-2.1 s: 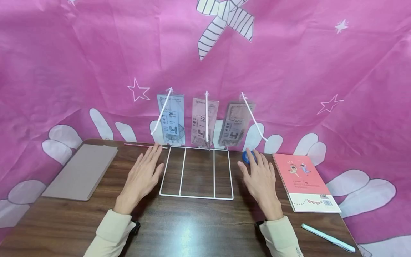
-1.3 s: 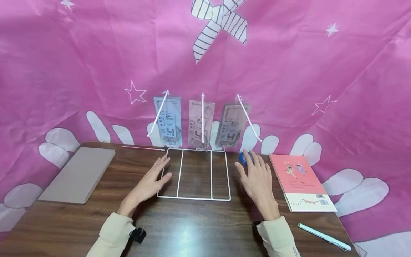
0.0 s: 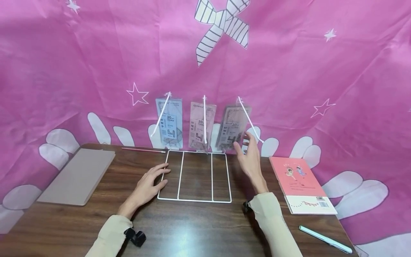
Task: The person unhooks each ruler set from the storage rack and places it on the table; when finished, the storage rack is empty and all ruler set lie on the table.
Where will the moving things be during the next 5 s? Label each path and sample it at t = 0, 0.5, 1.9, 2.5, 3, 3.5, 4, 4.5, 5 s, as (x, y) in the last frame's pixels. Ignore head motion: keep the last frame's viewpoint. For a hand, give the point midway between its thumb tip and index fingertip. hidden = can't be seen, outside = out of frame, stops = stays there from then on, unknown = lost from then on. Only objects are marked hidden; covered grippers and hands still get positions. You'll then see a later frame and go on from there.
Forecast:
grey packaged ruler set: (233, 128) (232, 129) (231, 138) (234, 146) (238, 153) (241, 159) (246, 170) (248, 178) (257, 185)
right hand: (245, 137) (241, 132) (242, 143) (247, 151) (252, 159) (254, 164) (259, 172) (260, 180) (269, 186)

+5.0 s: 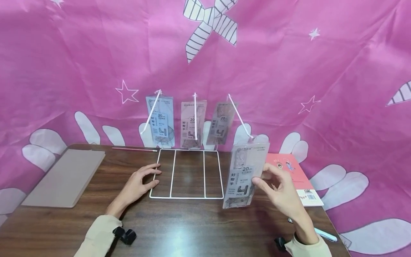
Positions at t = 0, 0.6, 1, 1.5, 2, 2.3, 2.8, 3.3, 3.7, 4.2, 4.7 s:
grey packaged ruler set: (245, 175) (255, 181) (257, 185) (258, 192) (257, 193) (253, 184) stops
grey packaged ruler set: (221, 124) (221, 124) (221, 124) (221, 124) (221, 124) (221, 124) (221, 124) (218, 124) (221, 123) (220, 127) (222, 133)
right hand: (259, 180) (269, 177) (269, 180) (270, 187) (268, 185) (251, 162) (229, 133) (223, 127) (225, 124) (224, 128) (226, 134)

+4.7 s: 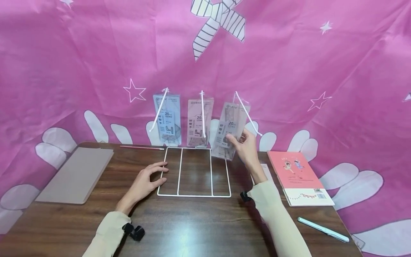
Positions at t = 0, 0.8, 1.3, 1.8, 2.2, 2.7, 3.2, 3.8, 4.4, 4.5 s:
grey packaged ruler set: (230, 131) (232, 138) (235, 143) (238, 147) (239, 149) (241, 154) (244, 158) (247, 167) (255, 172) (258, 172)
right hand: (233, 132) (236, 139) (238, 144) (240, 149) (241, 153) (244, 158) (246, 163) (249, 172) (256, 179) (260, 177)

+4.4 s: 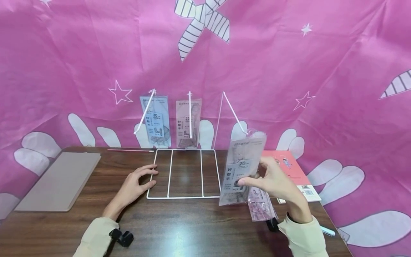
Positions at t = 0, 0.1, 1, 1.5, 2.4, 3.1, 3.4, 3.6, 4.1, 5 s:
grey packaged ruler set: (241, 171) (245, 171) (238, 172) (230, 176) (239, 195) (239, 202) (240, 206) (233, 205) stops
right hand: (244, 177) (247, 176) (244, 165) (238, 168) (244, 181) (245, 183) (244, 177) (235, 166) (205, 133) (196, 121)

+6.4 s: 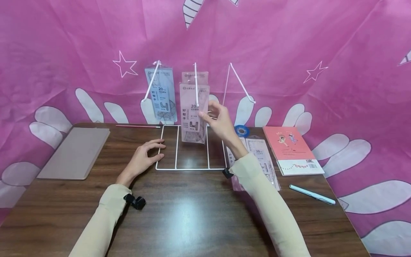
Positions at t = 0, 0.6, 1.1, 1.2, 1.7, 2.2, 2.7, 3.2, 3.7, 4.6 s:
pink packaged ruler set: (194, 114) (194, 120) (195, 124) (195, 125) (196, 128) (196, 131) (197, 135) (198, 138) (199, 140) (198, 145)
right hand: (203, 109) (204, 116) (204, 120) (204, 121) (206, 125) (206, 128) (208, 132) (209, 136) (211, 138) (209, 143)

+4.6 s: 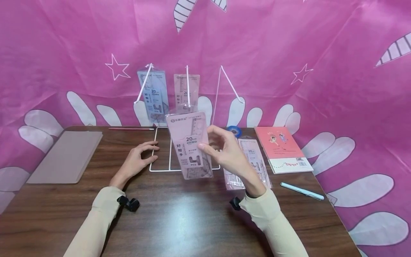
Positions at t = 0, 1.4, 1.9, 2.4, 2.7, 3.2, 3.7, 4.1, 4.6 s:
pink packaged ruler set: (191, 145) (170, 187) (173, 188) stops
pink packaged ruler set: (186, 93) (186, 93) (186, 93) (186, 93) (186, 93) (186, 93) (182, 95) (181, 97) (184, 103)
right hand: (201, 143) (170, 180) (169, 180) (168, 181) (172, 164) (200, 101) (196, 99) (196, 101) (197, 104)

